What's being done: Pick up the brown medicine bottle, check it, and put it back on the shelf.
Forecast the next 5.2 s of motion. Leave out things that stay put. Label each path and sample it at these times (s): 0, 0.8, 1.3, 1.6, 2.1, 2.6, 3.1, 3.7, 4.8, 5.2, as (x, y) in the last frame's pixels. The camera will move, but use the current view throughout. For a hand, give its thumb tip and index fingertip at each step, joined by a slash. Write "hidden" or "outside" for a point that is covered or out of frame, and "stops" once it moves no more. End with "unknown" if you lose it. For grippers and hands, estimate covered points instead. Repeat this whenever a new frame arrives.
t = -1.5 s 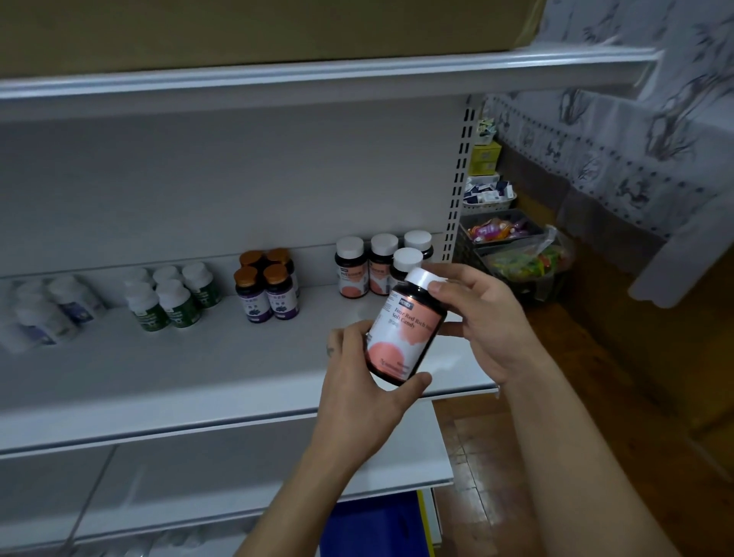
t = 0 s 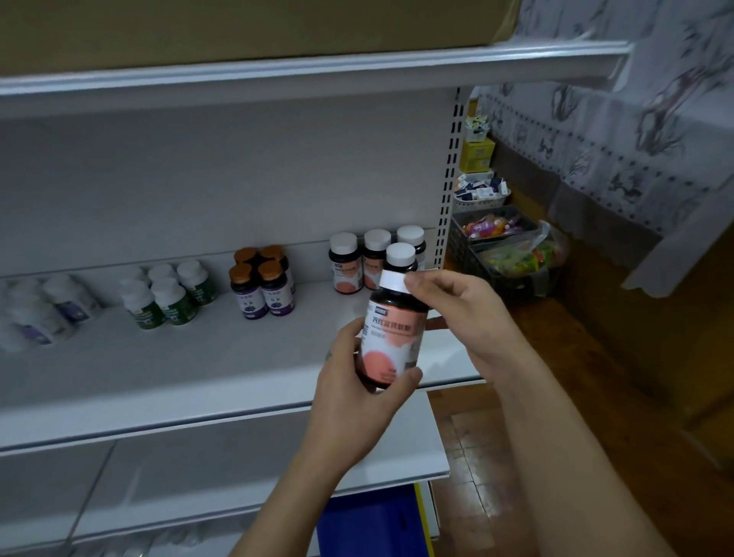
brown bottle with white cap and pink label: (392, 333) (379, 342) (359, 303) (357, 284) (364, 279) stops
brown bottle with white cap and pink label: (399, 262) (399, 262) (399, 262) (399, 262) (380, 270) (393, 277) (427, 319) (449, 338) (437, 323) (425, 307)
left hand: (421, 371)/(380, 317) (405, 382)/(366, 338) (359, 353)/(329, 321) (338, 347)/(319, 323) (357, 345)/(341, 319) (365, 342)/(350, 314) (419, 353)/(385, 303) (458, 394)/(424, 321) (449, 361)/(425, 297) (446, 360)/(407, 287)
right hand: (407, 275)/(398, 278) (377, 312)/(373, 284) (349, 279)/(357, 258) (347, 268)/(349, 248) (392, 266)/(387, 242) (393, 272)/(394, 244) (447, 296)/(442, 273) (467, 302)/(451, 288) (452, 289)/(437, 278) (440, 267)/(443, 247)

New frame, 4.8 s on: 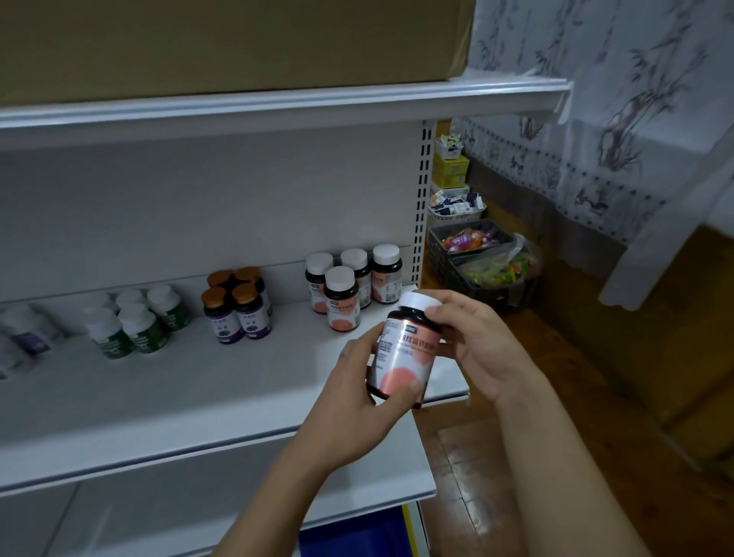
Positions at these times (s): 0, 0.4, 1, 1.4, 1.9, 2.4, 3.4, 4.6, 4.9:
brown bottle with white cap and pink label: (405, 348) (392, 332) (380, 337) (380, 342) (374, 342) (374, 332) (371, 362) (361, 366) (363, 362)
left hand: (422, 383)/(397, 318) (420, 381)/(379, 309) (385, 364)/(366, 320) (408, 386)/(365, 323) (399, 387)/(358, 320) (367, 352)/(365, 321) (393, 390)/(363, 335) (390, 400)/(352, 333) (382, 382)/(357, 327)
right hand: (424, 309)/(410, 298) (411, 288)/(414, 268) (409, 293)/(398, 274) (406, 301)/(404, 279) (398, 294)/(390, 287) (411, 291)/(392, 282) (392, 310)/(383, 301) (377, 305)/(370, 308) (389, 307)/(374, 302)

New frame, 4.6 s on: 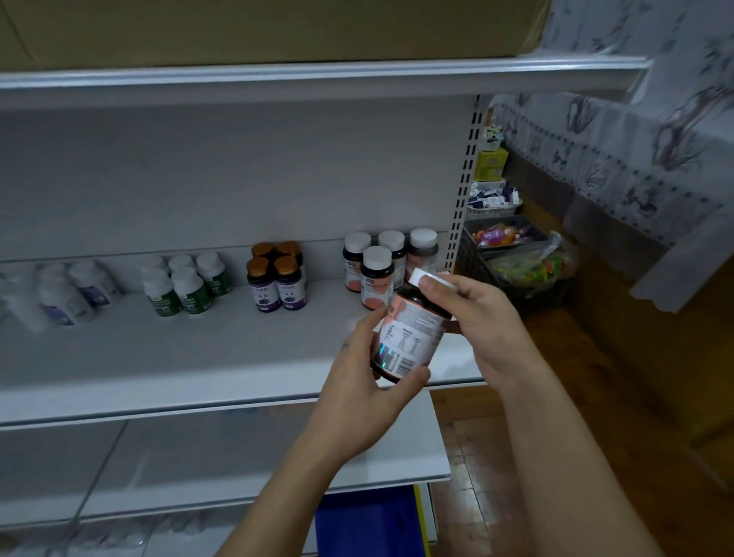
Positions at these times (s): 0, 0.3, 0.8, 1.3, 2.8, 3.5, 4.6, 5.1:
brown bottle with white cap and pink label: (411, 328) (412, 325) (419, 333) (417, 327) (391, 346) (416, 282) (408, 271) (408, 271)
brown bottle with white cap and pink label: (422, 253) (422, 253) (422, 253) (422, 253) (422, 253) (422, 253) (433, 254) (449, 277)
left hand: (428, 369)/(394, 304) (422, 352)/(400, 299) (437, 374)/(414, 312) (437, 369)/(402, 310) (418, 384)/(370, 323) (361, 336)/(338, 300) (372, 312)/(360, 287) (427, 334)/(407, 284)
right hand: (422, 279)/(413, 282) (433, 282)/(417, 277) (434, 289)/(430, 272) (430, 275)/(431, 271) (412, 306)/(411, 303) (416, 271)/(418, 244) (444, 244)/(432, 224) (469, 263)/(467, 234)

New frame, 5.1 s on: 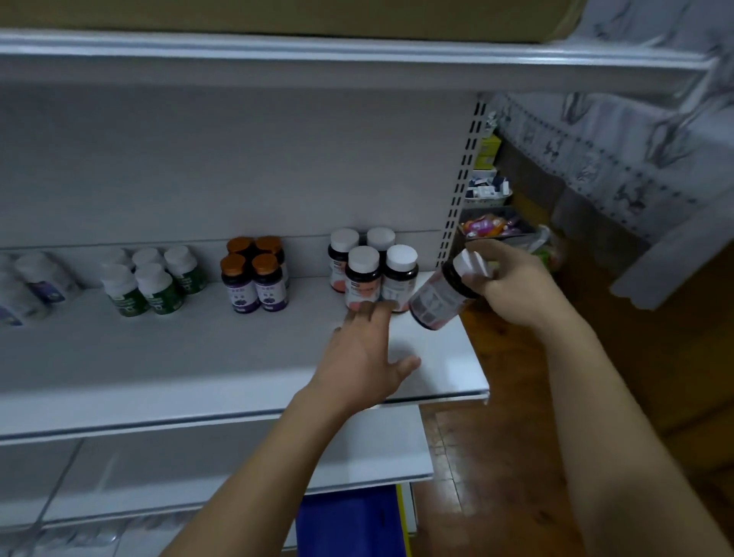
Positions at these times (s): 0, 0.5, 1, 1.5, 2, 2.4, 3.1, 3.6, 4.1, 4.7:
brown bottle with white cap and pink label: (445, 292) (409, 358) (422, 368) (433, 374) (437, 366) (434, 369) (418, 384) (431, 381) (449, 380) (453, 357)
left hand: (418, 351)/(398, 294) (432, 408)/(381, 336) (460, 439)/(392, 337) (480, 461)/(403, 336) (470, 437)/(403, 340) (455, 420)/(406, 343) (437, 405)/(400, 340) (449, 414)/(411, 345) (460, 423)/(421, 337) (438, 383)/(425, 336)
right hand: (466, 274)/(465, 241) (454, 323)/(431, 285) (462, 311)/(435, 279) (465, 301)/(434, 276) (457, 306)/(434, 285) (455, 312)/(440, 280) (428, 302)/(410, 300) (434, 312)/(431, 285) (438, 302)/(443, 301) (458, 310)/(446, 294)

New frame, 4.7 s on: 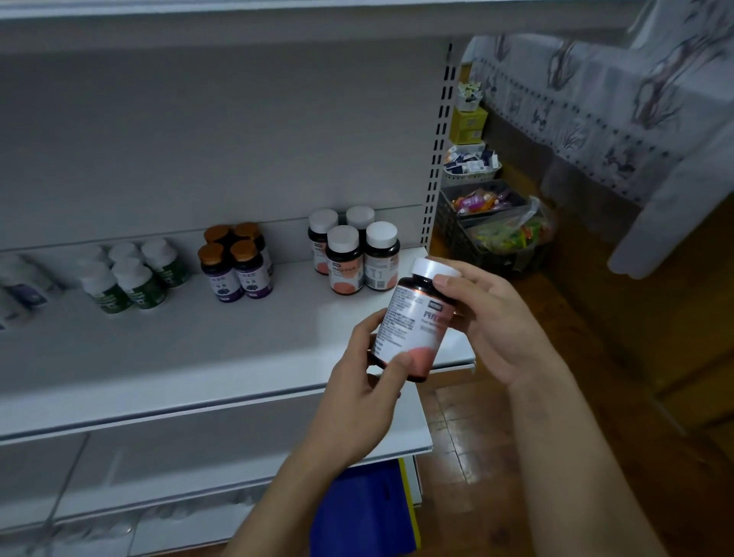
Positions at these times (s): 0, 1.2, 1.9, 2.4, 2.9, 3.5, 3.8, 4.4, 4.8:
brown bottle with white cap and pink label: (414, 320) (405, 308) (376, 311) (428, 247) (400, 229) (398, 225) (397, 223) stops
brown bottle with white cap and pink label: (361, 225) (361, 225) (361, 225) (361, 225) (361, 225) (355, 222) (357, 223) (355, 189) (370, 270)
left hand: (413, 352)/(399, 307) (423, 339)/(402, 300) (390, 348)/(356, 297) (365, 323)/(344, 289) (337, 293)/(321, 265) (318, 271)/(306, 255) (303, 268)/(291, 249) (330, 245)/(310, 211) (371, 306)/(337, 242)
right hand: (432, 279)/(420, 265) (406, 246)/(412, 241) (379, 301)/(376, 262) (419, 218)/(432, 199) (385, 213)/(398, 212) (350, 206)/(361, 198) (345, 218)/(363, 205) (356, 154)/(373, 138) (390, 233)/(388, 207)

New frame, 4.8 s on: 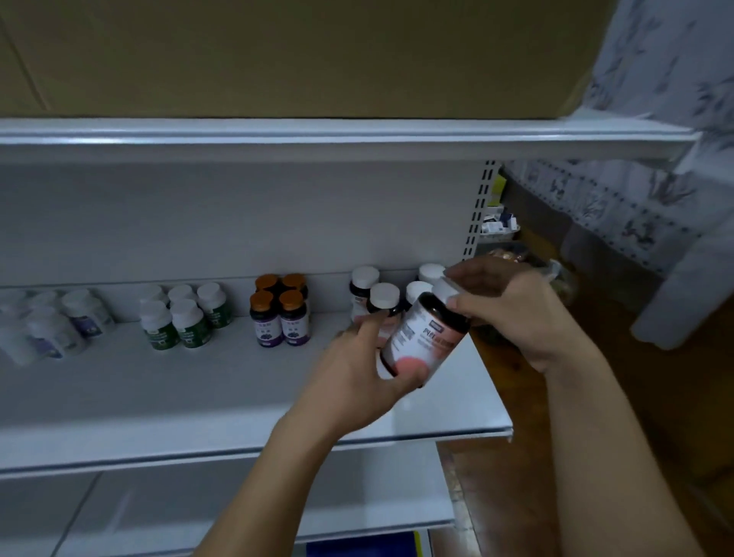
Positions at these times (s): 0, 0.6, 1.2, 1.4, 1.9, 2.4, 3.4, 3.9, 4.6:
brown bottle with white cap and pink label: (425, 334) (391, 408) (352, 413) (334, 407) (309, 401) (309, 397) (286, 379) (300, 373) (282, 366)
left hand: (426, 369)/(393, 304) (419, 476)/(371, 385) (384, 494)/(359, 368) (363, 490)/(338, 360) (314, 456)/(315, 379) (329, 453)/(317, 368) (279, 404)/(293, 366) (316, 438)/(300, 362) (290, 396)/(290, 353)
right hand: (446, 301)/(446, 279) (433, 378)/(414, 347) (390, 369)/(382, 348) (374, 359)/(370, 344) (348, 353)/(354, 327) (345, 357)/(348, 317) (332, 336)/(327, 316) (340, 324)/(336, 307) (322, 324)/(317, 317)

